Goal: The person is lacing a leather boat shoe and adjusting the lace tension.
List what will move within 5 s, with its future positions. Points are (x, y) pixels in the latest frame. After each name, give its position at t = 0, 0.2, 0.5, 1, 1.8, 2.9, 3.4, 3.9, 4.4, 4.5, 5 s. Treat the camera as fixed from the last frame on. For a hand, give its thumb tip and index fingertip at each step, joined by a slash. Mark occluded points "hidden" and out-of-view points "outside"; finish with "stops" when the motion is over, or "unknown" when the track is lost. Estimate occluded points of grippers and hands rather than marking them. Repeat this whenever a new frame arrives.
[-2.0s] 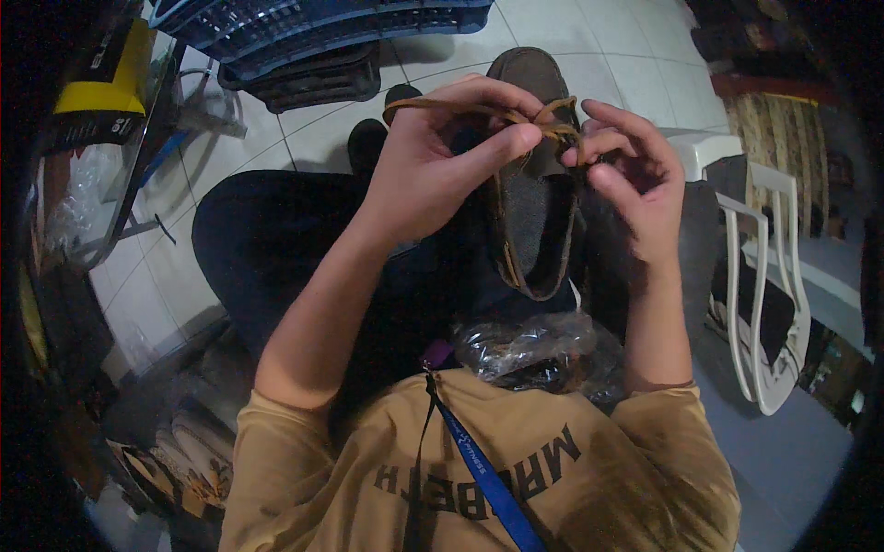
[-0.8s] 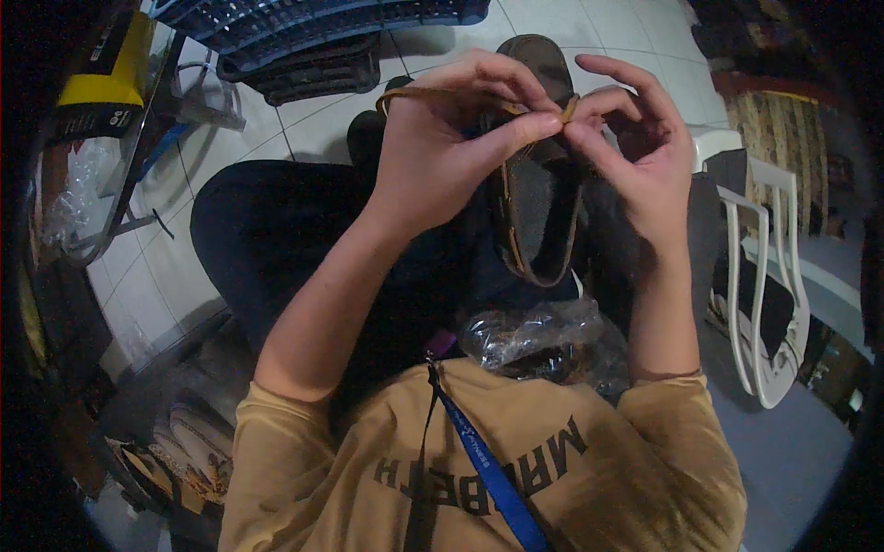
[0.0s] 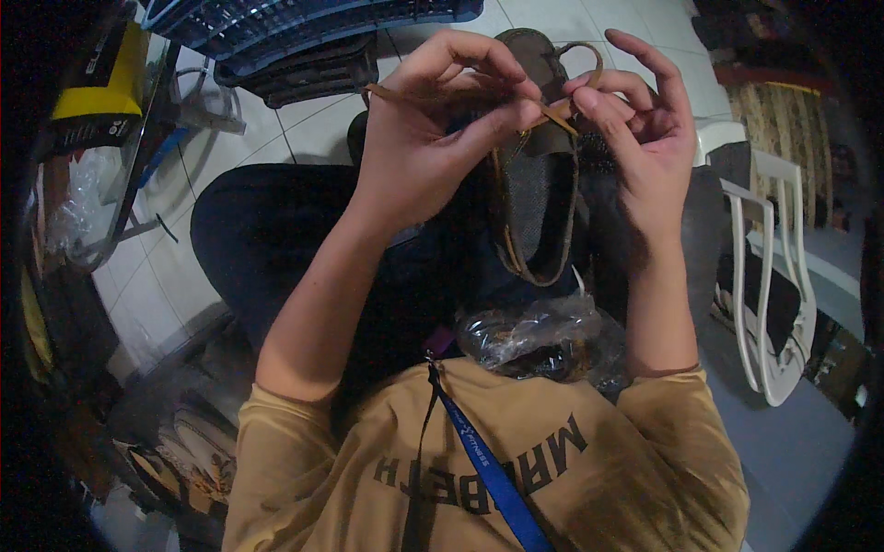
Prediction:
tan leather lace: (555, 112) (555, 110) (548, 109) (561, 106) (590, 125) (580, 114) (596, 110) (633, 116) (573, 130) (568, 133) (585, 127)
left hand: (526, 114)/(517, 69) (529, 108)/(520, 63) (520, 101)/(512, 55) (418, 56)/(395, 22) (548, 136)/(547, 105) (559, 135)/(555, 113) (551, 140)/(545, 116) (551, 149)/(546, 125) stops
right hand: (581, 97)/(609, 35) (580, 98)/(607, 34) (558, 120)/(592, 26) (562, 117)/(600, 40) (591, 136)/(634, 68) (645, 161)/(662, 124) (658, 96)/(644, 69) (735, 112)/(728, 79) (638, 154)/(637, 94) (596, 160)/(588, 105) (637, 153)/(616, 106)

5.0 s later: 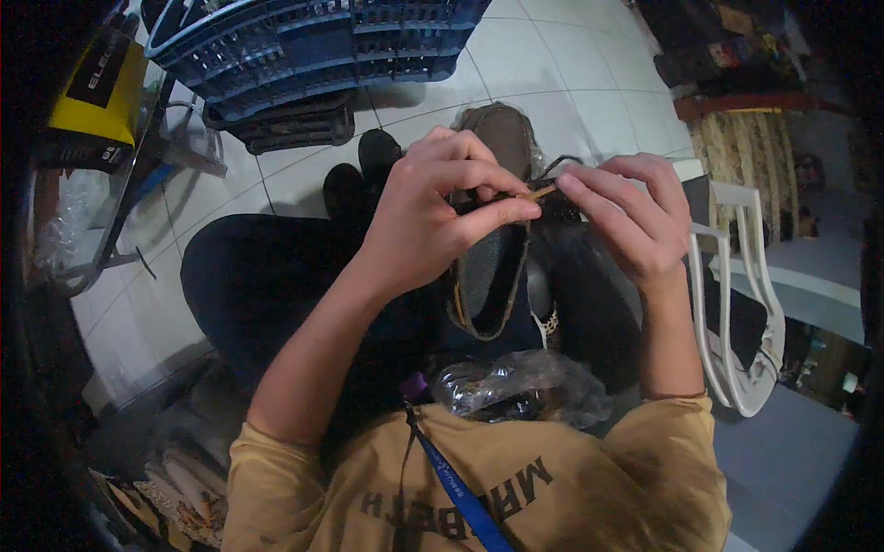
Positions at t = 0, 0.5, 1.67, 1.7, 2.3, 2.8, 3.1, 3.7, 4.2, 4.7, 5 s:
tan leather lace: (544, 192) (581, 184) (543, 195) (545, 191) (587, 186) (601, 173) (571, 196) (536, 175) (537, 153) (533, 153) (522, 256)
left hand: (518, 213)/(514, 192) (518, 215)/(515, 195) (520, 216)/(518, 194) (520, 215)/(518, 194) (514, 226)/(514, 206) (517, 221)/(518, 199) (515, 222)/(518, 202) (520, 205)/(513, 187) (531, 186)/(518, 181) (517, 184)/(514, 177) (519, 177)/(516, 170)
right hand: (591, 210)/(571, 172) (654, 162)/(657, 150) (568, 207)/(558, 172) (575, 203)/(565, 168) (666, 166)/(666, 151) (672, 143)/(679, 130) (532, 159)/(531, 146) (519, 157)/(533, 165) (566, 183)/(584, 156) (511, 240)/(518, 226) (520, 397)/(522, 392)

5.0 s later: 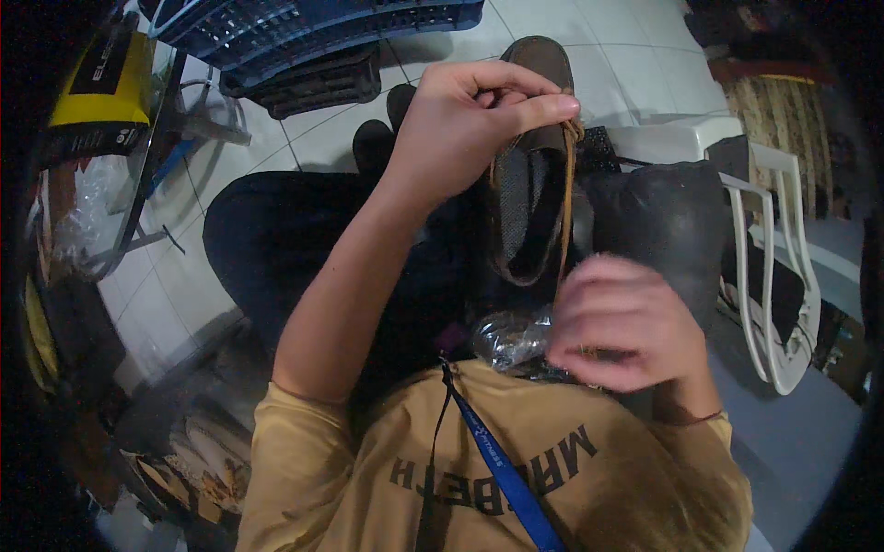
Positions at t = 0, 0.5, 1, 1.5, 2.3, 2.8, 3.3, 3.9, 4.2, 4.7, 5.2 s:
brown leather boat shoe: (532, 160) (527, 163) (527, 163) (526, 167) (516, 142) (519, 141) (526, 143) (520, 144) (525, 141) (520, 143) (515, 142)
tan leather lace: (568, 193) (566, 131) (569, 143) (563, 152) (550, 113) (545, 110) (570, 113) (576, 76) (557, 95) (561, 113) (634, 155)
left hand: (560, 111)/(555, 105) (555, 137)/(546, 124) (551, 135)/(553, 119) (557, 141)/(553, 126) (534, 94)/(532, 75) (532, 85)/(532, 68) (534, 89)/(538, 79) (533, 100)/(532, 87) (539, 106)/(535, 91) (534, 100)/(528, 87) (531, 98)/(521, 85)
right hand: (566, 351)/(568, 345) (583, 126)/(572, 102) (598, 144)/(573, 92) (586, 150)/(578, 102) (555, 150)/(583, 123) (573, 158)/(573, 140) (619, 163)/(620, 142) (682, 3)/outside (581, 107)/(584, 82) (605, 141)/(607, 130) (763, 295)/(737, 274)

